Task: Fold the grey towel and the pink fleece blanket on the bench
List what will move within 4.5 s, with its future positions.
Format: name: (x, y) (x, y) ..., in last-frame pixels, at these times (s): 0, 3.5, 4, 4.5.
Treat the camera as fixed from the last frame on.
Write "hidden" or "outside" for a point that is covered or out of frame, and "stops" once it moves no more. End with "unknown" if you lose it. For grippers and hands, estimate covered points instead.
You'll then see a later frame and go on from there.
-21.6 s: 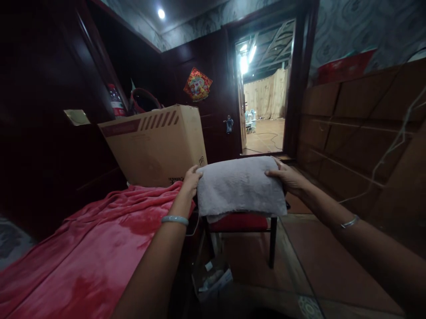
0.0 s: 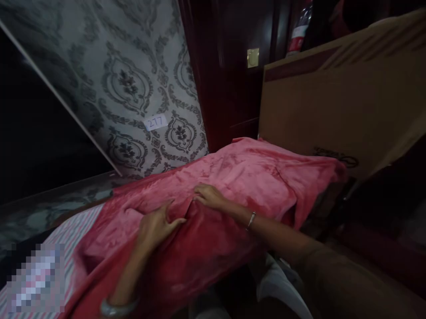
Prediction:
pink fleece blanket: (210, 217) (192, 181) (196, 194) (200, 209)

